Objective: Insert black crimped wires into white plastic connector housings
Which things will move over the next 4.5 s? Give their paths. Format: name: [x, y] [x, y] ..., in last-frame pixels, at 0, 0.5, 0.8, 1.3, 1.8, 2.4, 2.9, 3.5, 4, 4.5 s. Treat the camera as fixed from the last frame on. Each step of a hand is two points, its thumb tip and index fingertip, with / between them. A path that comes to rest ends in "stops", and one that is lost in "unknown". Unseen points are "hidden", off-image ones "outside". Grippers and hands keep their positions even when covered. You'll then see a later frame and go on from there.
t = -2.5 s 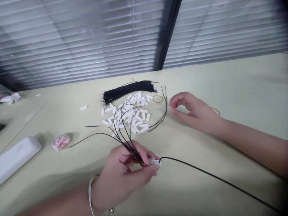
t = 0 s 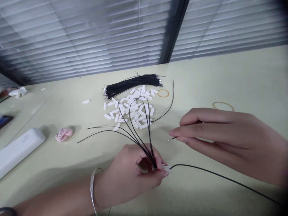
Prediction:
white connector housing with black wires: [163, 167] [164, 169] [164, 172] [164, 175] [164, 176] [161, 173] [162, 172] [160, 170] [160, 166] [160, 167]
black crimped wire: [176, 138] [198, 113] [192, 124] [190, 132] [188, 133] [185, 134] [194, 139] [185, 138] [178, 144] [197, 115]
black crimped wire: [171, 106] [171, 106] [171, 106] [171, 106] [171, 106] [171, 106] [171, 106] [170, 103] [175, 110] [178, 119]
left hand: [167, 175]/[160, 172] [167, 174]/[162, 173] [166, 176]/[164, 176] [162, 176]/[165, 180] [159, 177]/[165, 180] [157, 173]/[163, 179] [162, 175]/[163, 177] [163, 177]/[161, 176] [165, 173]/[160, 168] [164, 173]/[160, 169]
right hand: [182, 136]/[175, 141] [182, 144]/[190, 156] [176, 158]/[192, 170] [174, 169]/[190, 179] unknown

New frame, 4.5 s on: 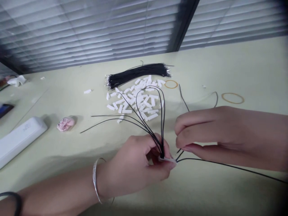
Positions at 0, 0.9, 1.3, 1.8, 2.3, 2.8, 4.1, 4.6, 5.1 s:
white connector housing with black wires: [168, 160] [168, 162] [167, 161] [167, 160] [166, 152] [166, 155] [163, 148] [164, 149] [168, 153]
black crimped wire: [216, 105] [202, 115] [201, 115] [201, 119] [207, 115] [208, 113] [204, 113] [209, 108] [204, 124]
black crimped wire: [189, 110] [199, 115] [208, 115] [205, 116] [202, 116] hidden [201, 113] [201, 110] [203, 119]
left hand: [172, 166]/[168, 161] [169, 166]/[171, 165] [167, 165]/[169, 165] [169, 163]/[168, 164] [171, 157]/[165, 153] [171, 157]/[164, 154] [162, 146]/[162, 143] [164, 147]/[162, 147] [167, 157]/[165, 156]
right hand: [185, 146]/[188, 157] [189, 156]/[194, 167] [188, 153]/[193, 167] unknown

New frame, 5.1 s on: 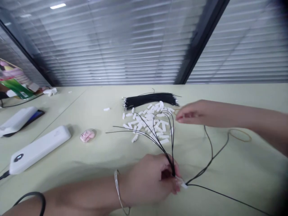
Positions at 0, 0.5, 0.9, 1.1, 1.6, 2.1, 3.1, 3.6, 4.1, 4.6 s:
white connector housing with black wires: [180, 181] [180, 182] [181, 184] [180, 182] [181, 182] [181, 183] [182, 183] [182, 183] [182, 186] [182, 187]
black crimped wire: [213, 158] [208, 157] [210, 157] [209, 153] [212, 150] [210, 151] [211, 153] [210, 154] [217, 168] [220, 156]
black crimped wire: [212, 153] [209, 151] [210, 151] [209, 149] [213, 144] [209, 145] [209, 148] [209, 150] [214, 159] [232, 159]
black crimped wire: hidden hidden [147, 99] [153, 90] [266, 97] [246, 169] [254, 174] [246, 167] [242, 171] [238, 175]
left hand: [179, 185]/[177, 184] [183, 187]/[176, 185] [185, 187]/[176, 185] [184, 187]/[175, 181] [192, 190]/[175, 178] [184, 185]/[176, 182] [184, 184]/[179, 184] [185, 185]/[178, 185] [181, 186]/[181, 190] [176, 185]/[183, 191]
right hand: [176, 122]/[182, 124] [140, 105]/[141, 102] [142, 102]/[143, 100] [147, 85]/[151, 85] outside [251, 148]/[256, 157] [223, 200]/[225, 210] [224, 196]/[226, 207] unknown

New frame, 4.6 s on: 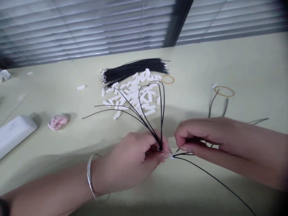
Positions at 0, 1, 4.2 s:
white connector housing with black wires: [167, 154] [170, 157] [162, 149]
black crimped wire: [224, 114] [218, 118] [235, 120]
black crimped wire: [225, 131] [213, 118] [197, 132]
left hand: [162, 153]/[168, 157] [161, 156]/[168, 162] [165, 150]/[166, 150]
right hand: [180, 142]/[192, 154] [188, 148]/[182, 160] [175, 140]/[176, 146]

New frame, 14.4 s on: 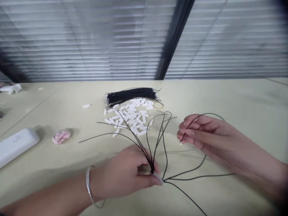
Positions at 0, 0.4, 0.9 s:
black crimped wire: [198, 167] [190, 172] [185, 175]
black crimped wire: [205, 176] [197, 180] [194, 185]
black crimped wire: [202, 115] [196, 126] [198, 134]
right hand: [184, 133]/[185, 133] [174, 148]/[177, 148] [176, 160]/[179, 156]

